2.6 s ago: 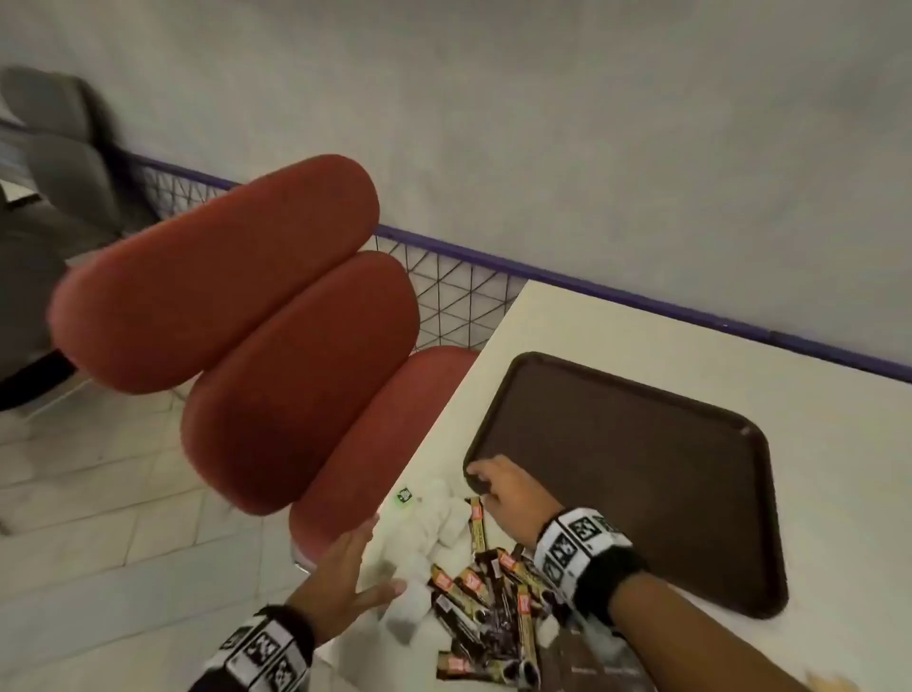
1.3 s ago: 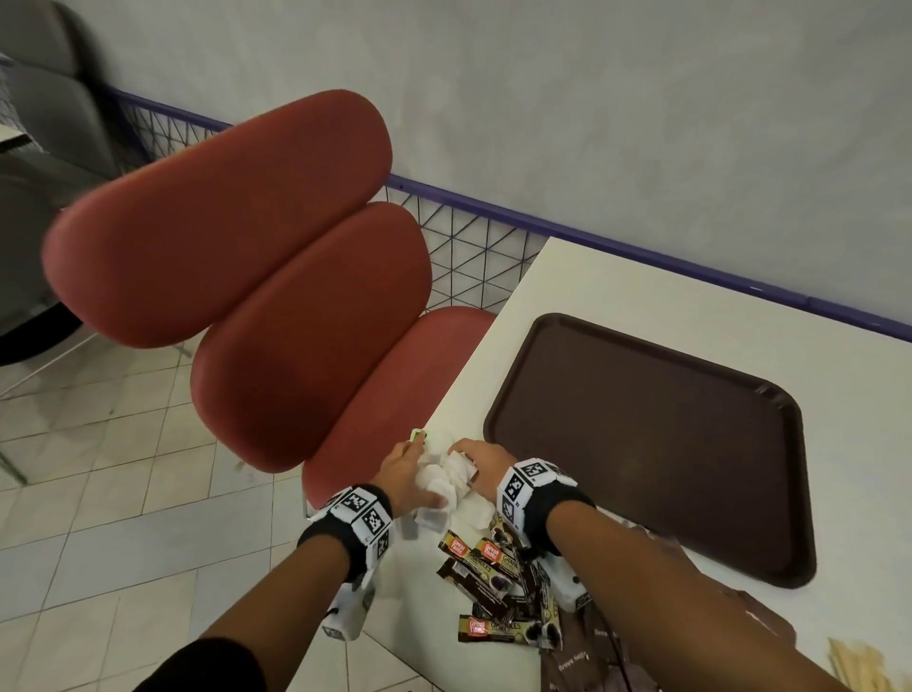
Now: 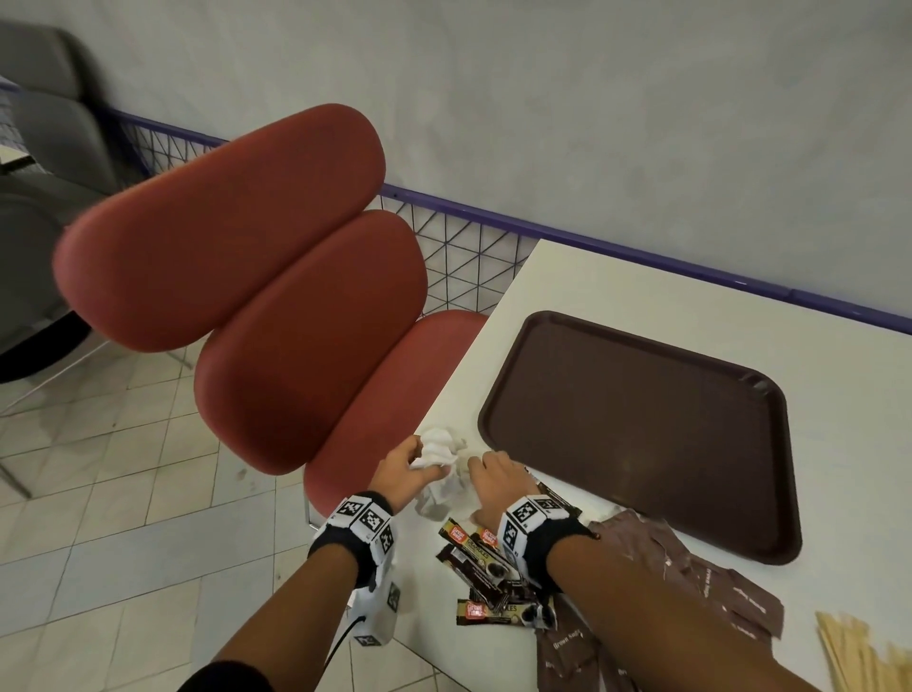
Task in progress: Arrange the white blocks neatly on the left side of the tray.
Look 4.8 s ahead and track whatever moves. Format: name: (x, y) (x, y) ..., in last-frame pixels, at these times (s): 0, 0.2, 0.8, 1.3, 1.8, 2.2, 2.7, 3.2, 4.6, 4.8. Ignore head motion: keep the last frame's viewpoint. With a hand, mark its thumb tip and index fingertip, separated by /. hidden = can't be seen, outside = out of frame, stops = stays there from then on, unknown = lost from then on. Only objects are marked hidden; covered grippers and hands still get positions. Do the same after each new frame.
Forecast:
bunch of white tea bags: (437, 458) (433, 458) (463, 432) (485, 397) (475, 365) (455, 346) (451, 344) (448, 357) (468, 368) (466, 361)
white tea bag: hidden hidden (542, 436) (576, 404) (553, 321) (547, 316) (543, 318) (541, 306) stops
left hand: (452, 472)/(444, 447) (450, 468)/(435, 449) (468, 438)/(462, 419) (489, 403)/(491, 382) (482, 369)/(483, 362) (466, 353)/(467, 344) (457, 350)/(462, 345) (454, 364)/(458, 349) (473, 369)/(477, 361) (470, 362)/(475, 355)
right hand: (471, 509)/(472, 464) (468, 509)/(461, 473) (541, 437)/(540, 428) (582, 418)/(578, 401) (569, 334)/(562, 323) (572, 325)/(559, 319) (563, 331)/(559, 320) (532, 375)/(527, 367) (554, 363)/(553, 358) (554, 364)/(543, 359)

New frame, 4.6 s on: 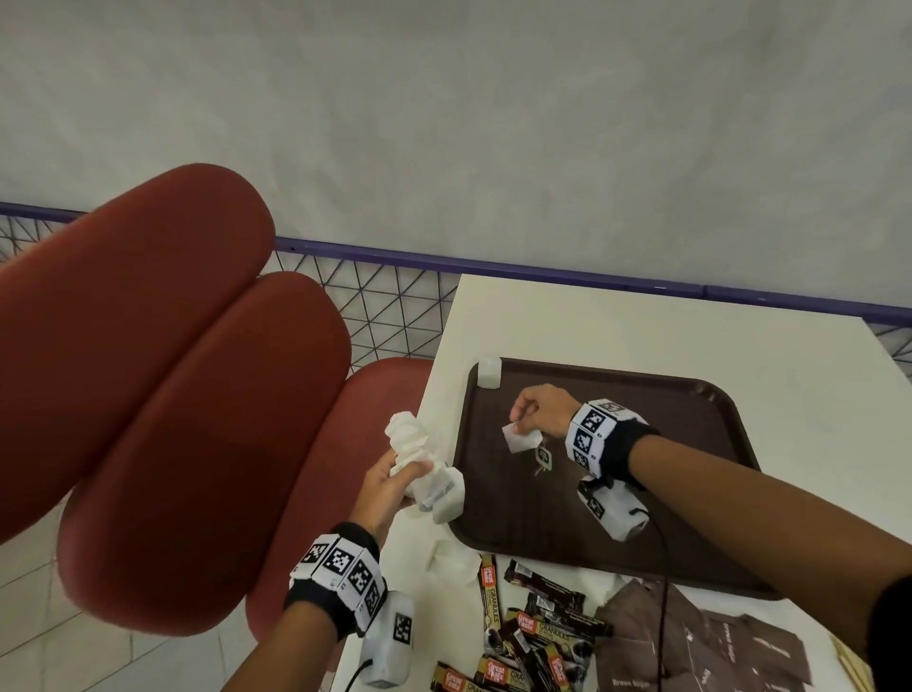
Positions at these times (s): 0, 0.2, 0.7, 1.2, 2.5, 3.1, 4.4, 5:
bunch of white tea bags: (423, 465) (420, 460) (411, 457) (402, 445) (420, 448) (418, 445) (406, 447) (425, 451)
white tea bag with green tag: (522, 438) (519, 434) (496, 434) (496, 384) (486, 377) stops
white tea bag: hidden hidden hidden hidden (451, 489) (468, 461) (484, 399) (484, 388)
left hand: (428, 463)/(431, 448) (425, 458)/(427, 442) (417, 454)/(419, 442) (410, 446)/(413, 436) (429, 455)/(430, 436) (428, 449)/(428, 429) (422, 453)/(416, 437) (446, 452)/(437, 440)
right hand: (515, 428)/(513, 424) (514, 427)/(501, 422) (521, 427)/(513, 424) (514, 369)/(493, 371) (445, 459)/(447, 449) (480, 460)/(485, 454) (497, 402)/(495, 392) (451, 467)/(465, 454)

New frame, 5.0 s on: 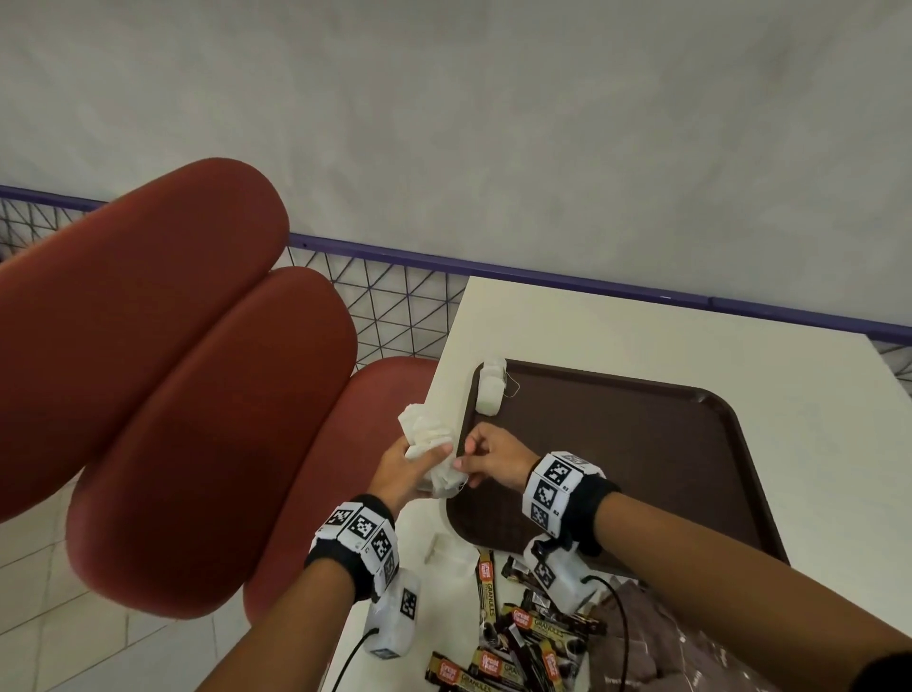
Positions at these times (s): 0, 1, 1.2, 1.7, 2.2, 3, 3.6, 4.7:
bunch of white tea bags: (429, 445) (399, 448) (386, 447) (387, 444) (408, 439) (407, 432) (384, 437) (423, 420)
white tea bag: (450, 475) (496, 409) (481, 409) (486, 409) (488, 398) stops
left hand: (449, 446)/(441, 434) (414, 461)/(409, 439) (402, 458)/(397, 435) (402, 452)/(399, 433) (425, 443)/(419, 427) (431, 437)/(426, 425) (402, 428)/(406, 422) (435, 432)/(437, 415)
right hand: (454, 462)/(468, 449) (510, 411)/(504, 405) (502, 413)/(491, 408) (506, 422)/(496, 411) (484, 436)/(461, 433) (507, 435)/(498, 421) (509, 420)/(489, 417) (433, 454)/(448, 450)

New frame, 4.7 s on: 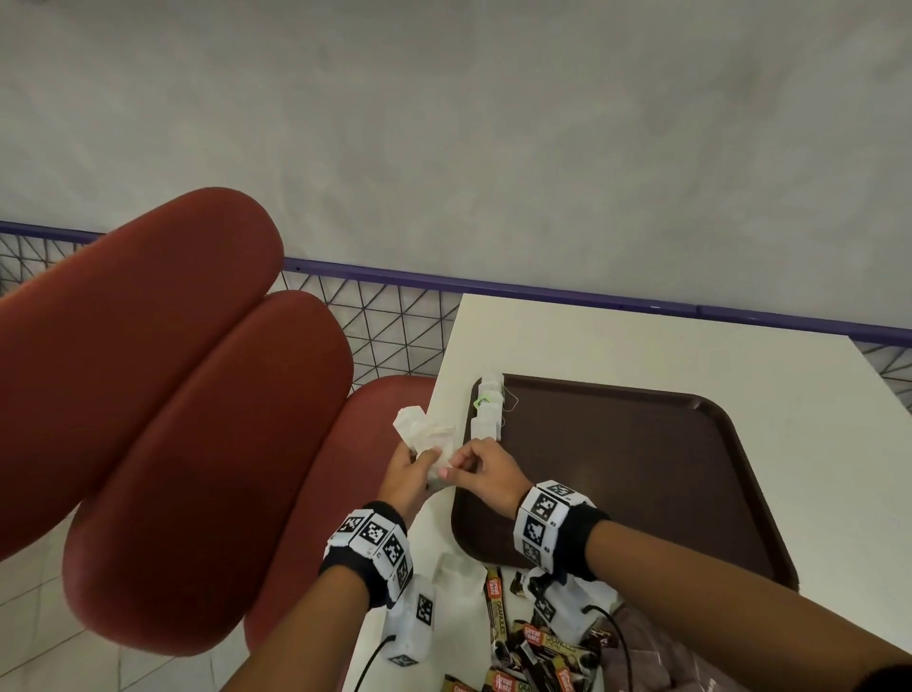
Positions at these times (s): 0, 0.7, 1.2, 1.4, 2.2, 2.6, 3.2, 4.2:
bunch of white tea bags: (425, 438) (408, 442) (395, 449) (390, 451) (425, 448) (442, 451) (432, 442) (402, 459)
white tea bag: (442, 468) (490, 453) (483, 445) (483, 445) hidden hidden hidden hidden
white tea bag: hidden hidden hidden hidden (444, 466) (458, 473) (464, 472) (485, 456)
left hand: (437, 450)/(438, 433) (417, 447)/(416, 431) (406, 455)/(403, 440) (401, 457)/(398, 442) (439, 453)/(436, 440) (457, 457)/(454, 442) (451, 458)/(447, 442) (416, 468)/(414, 454)
right hand: (436, 472)/(451, 468) (495, 450)/(505, 446) (499, 454)/(488, 444) (495, 458)/(485, 444) (450, 456)/(461, 449) (466, 459)/(475, 450) (478, 459)/(484, 454) (495, 462)/(487, 446)

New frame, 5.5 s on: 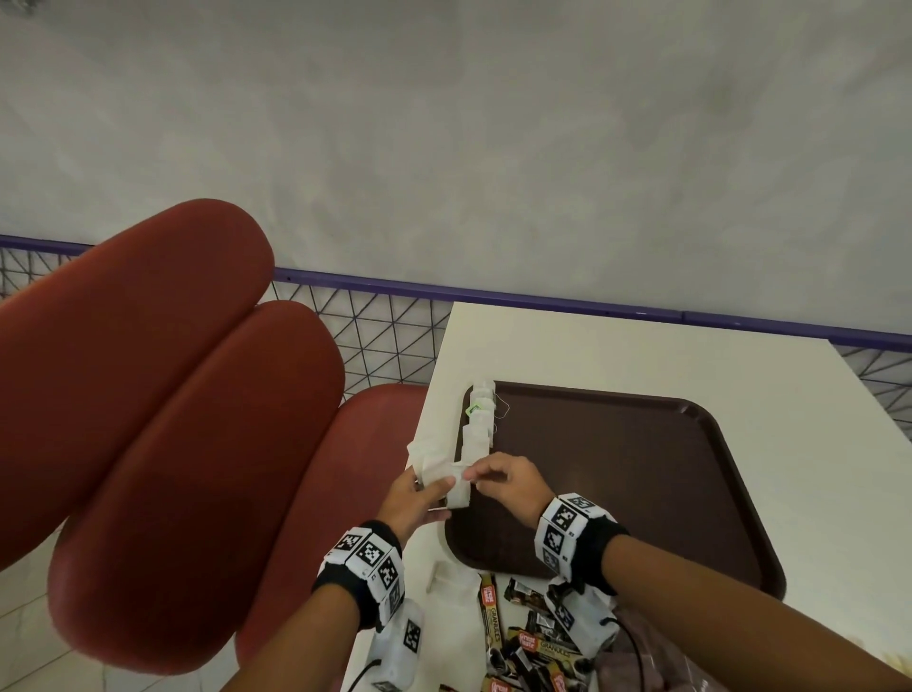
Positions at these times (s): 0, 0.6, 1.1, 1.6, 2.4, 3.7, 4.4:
bunch of white tea bags: (429, 462) (409, 467) (402, 469) (407, 470) (421, 459) hidden hidden
white tea bag: (457, 487) (477, 469) (474, 476) (473, 474) hidden (474, 467) (474, 467)
white tea bag: hidden hidden hidden hidden (441, 482) (473, 485) (472, 486)
white tea bag: hidden hidden hidden hidden hidden (410, 477) (438, 478)
left hand: (452, 476)/(445, 461) (423, 466)/(433, 465) (406, 471)/(423, 468) (415, 478)/(420, 474) (440, 472)/(440, 464) (408, 476)/(412, 478) (433, 473)/(438, 475)
right hand: (479, 487)/(463, 477) (489, 479)/(490, 465) (480, 488)/(479, 472) (480, 485)/(481, 463) (450, 490)/(444, 485) (484, 498)/(479, 477) (468, 482)/(446, 475)

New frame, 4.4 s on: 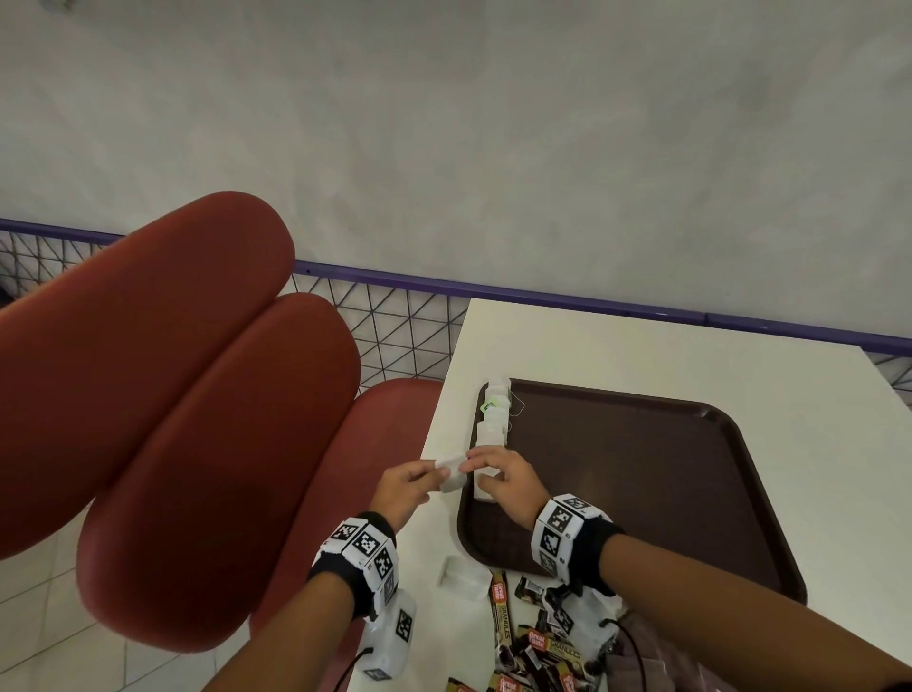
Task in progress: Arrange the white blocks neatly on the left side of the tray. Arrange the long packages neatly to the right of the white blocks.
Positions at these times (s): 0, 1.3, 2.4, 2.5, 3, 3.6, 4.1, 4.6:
white tea bag: (452, 474) (484, 500) hidden hidden (482, 498) stops
white tea bag: (465, 578) (467, 578) (465, 491) (465, 490) (489, 518) (484, 525) stops
bunch of long coffee stick packets: (534, 651) (534, 651) (534, 651) (534, 651) (534, 651) (534, 651) (534, 651) (518, 686)
left hand: (447, 468)/(451, 470) (459, 578)/(451, 551) (453, 485)/(449, 486) (455, 486)/(454, 488) (419, 500)/(424, 503) (432, 545)/(439, 544) (468, 675)/(473, 625) outside/(487, 626)
right hand: (482, 478)/(460, 470) (501, 508)/(490, 494) (478, 503)/(462, 491) (482, 502)/(471, 490) (504, 529)/(502, 524) (509, 533)/(505, 523) (586, 622)/(575, 600) outside/(541, 625)

